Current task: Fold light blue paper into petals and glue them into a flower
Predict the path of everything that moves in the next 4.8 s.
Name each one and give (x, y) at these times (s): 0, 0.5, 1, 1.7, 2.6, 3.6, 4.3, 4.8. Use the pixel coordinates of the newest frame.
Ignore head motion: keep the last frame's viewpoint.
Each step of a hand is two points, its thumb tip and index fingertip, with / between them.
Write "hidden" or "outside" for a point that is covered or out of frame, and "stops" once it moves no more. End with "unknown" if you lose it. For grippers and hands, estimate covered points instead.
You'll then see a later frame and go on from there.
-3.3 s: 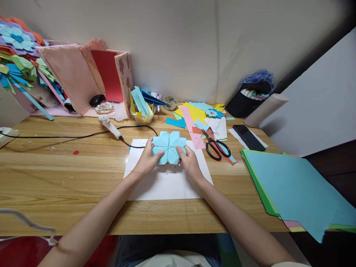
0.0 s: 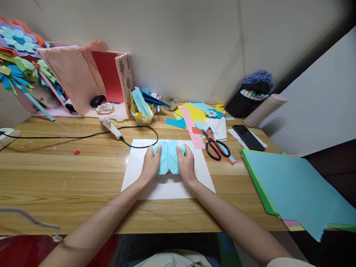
light blue folded paper flower half: (162, 156) (162, 156) (163, 155) (162, 143) (160, 143) (157, 151) (164, 150) (160, 148)
light blue folded paper flower half: (175, 156) (174, 156) (175, 155) (173, 151) (175, 148) (178, 141) (178, 155) (189, 140)
left hand: (161, 146)/(161, 151) (162, 143)/(167, 148) (162, 146)/(162, 150) (161, 146)/(161, 152) (160, 143)/(160, 152) (155, 143)/(154, 143) (170, 151)/(167, 150) (163, 157)/(153, 141)
right hand: (178, 147)/(180, 154) (179, 147)/(182, 155) (179, 146)/(181, 153) (175, 151)/(174, 149) (177, 148)/(177, 146) (185, 142)/(184, 144) (176, 153)/(174, 153) (193, 139)/(193, 136)

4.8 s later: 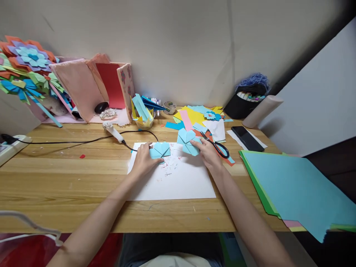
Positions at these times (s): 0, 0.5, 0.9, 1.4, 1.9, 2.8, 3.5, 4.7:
light blue folded paper flower half: (187, 142) (176, 150) (177, 150) (176, 149) (173, 152) stops
left hand: (163, 159)/(154, 144) (160, 145)/(165, 147) (164, 147)/(169, 149) (164, 147)/(169, 149) (158, 143)/(162, 152) (157, 143)/(155, 154) (160, 145)/(161, 153) (158, 144)/(160, 152)
right hand: (191, 141)/(191, 138) (179, 148)/(178, 148) (179, 148)/(177, 147) (180, 148)/(177, 149) (173, 152)/(173, 157) (170, 156)/(168, 157) (169, 158)/(169, 161) (169, 158)/(171, 161)

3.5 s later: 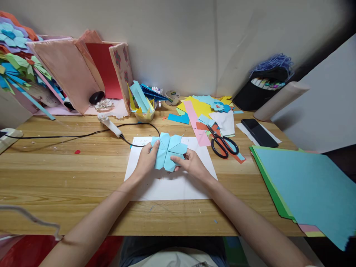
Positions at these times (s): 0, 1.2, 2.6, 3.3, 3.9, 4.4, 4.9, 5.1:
light blue folded paper flower half: (161, 151) (161, 149) (162, 150) (162, 151) (162, 147) stops
light blue folded paper flower half: (176, 152) (176, 152) (178, 150) (177, 153) (179, 149) (181, 145) stops
left hand: (161, 141)/(162, 149) (160, 140)/(161, 148) (162, 141)/(161, 154) (162, 142)/(158, 155) (166, 143)/(164, 152) (167, 148)/(168, 153) (169, 149)/(166, 155) (169, 151)/(161, 160)
right hand: (171, 156)/(172, 159) (172, 156)/(173, 158) (174, 153)/(176, 156) (172, 158)/(172, 158) (175, 152)/(175, 151) (177, 152)/(177, 148) (177, 153)/(177, 146) (176, 154)/(176, 149)

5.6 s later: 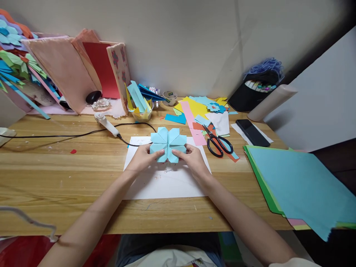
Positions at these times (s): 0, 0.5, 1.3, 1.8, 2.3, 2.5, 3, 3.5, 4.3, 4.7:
light blue folded paper flower half: (160, 144) (160, 146) (159, 152) (160, 154) (155, 147) (158, 151) (158, 151) (160, 148) (160, 155) (160, 157)
light blue folded paper flower half: (177, 145) (176, 148) (173, 150) (172, 152) (194, 133) (182, 137) (170, 156) (176, 146) (173, 146) (172, 149)
left hand: (167, 151)/(161, 157) (166, 152)/(167, 154) (159, 141)/(161, 146) (157, 143)/(159, 147) (153, 138)/(154, 140) (159, 143)/(151, 132) (163, 145)/(164, 153) (164, 145)/(172, 149) (164, 149)/(160, 145) (163, 149)/(164, 149)
right hand: (173, 150)/(173, 147) (173, 151)/(172, 150) (175, 145)/(171, 143) (172, 146)/(169, 144) (199, 130)/(194, 131) (186, 140)/(182, 137) (173, 156)/(173, 153) (188, 148)/(181, 152) (175, 150)/(176, 152) (173, 156)/(170, 152)

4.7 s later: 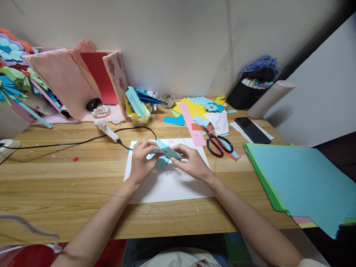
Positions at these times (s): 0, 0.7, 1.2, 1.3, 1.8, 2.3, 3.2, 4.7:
light blue folded paper flower half: (160, 160) (162, 160) (160, 159) (161, 160) (160, 150) (158, 156) (153, 155) (158, 159)
light blue folded paper flower half: (171, 152) (174, 151) (171, 146) (168, 149) (178, 170) (177, 149) (170, 157) (169, 157)
left hand: (163, 153)/(164, 153) (159, 154)/(167, 159) (161, 148)/(156, 136) (160, 148)/(160, 146) (164, 158)/(173, 155) (162, 158)/(154, 142) (153, 144)/(154, 149) (156, 147)/(158, 153)
right hand: (173, 159)/(169, 155) (175, 153)/(173, 158) (177, 148)/(177, 156) (176, 150)/(172, 152) (177, 167)/(170, 162) (178, 145)/(178, 147) (171, 150)/(170, 152) (170, 152)/(169, 151)

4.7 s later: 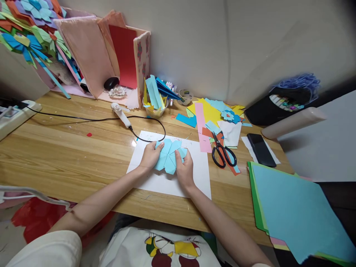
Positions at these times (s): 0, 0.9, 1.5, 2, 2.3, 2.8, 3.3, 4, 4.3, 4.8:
light blue folded paper flower half: (163, 154) (169, 145) (171, 143) (171, 144) (170, 144) (167, 147) (165, 148) (165, 148) (164, 148) (162, 148)
light blue folded paper flower half: (175, 156) (180, 152) (182, 151) (181, 151) (181, 151) (179, 151) (179, 152) stops
left hand: (165, 142)/(164, 148) (170, 151)/(166, 132) (170, 151)/(165, 131) (171, 151)/(166, 132) (172, 151)/(165, 131) (172, 148)/(167, 134) (173, 151)/(169, 143) stops
right hand: (178, 151)/(176, 149) (185, 148)/(182, 148) (185, 146)/(183, 144) (183, 148)/(182, 147) (181, 148)/(182, 148) (182, 147)/(181, 147) (180, 147)/(178, 148) (178, 148)/(175, 147) (177, 148)/(174, 147) (175, 151)/(173, 150)

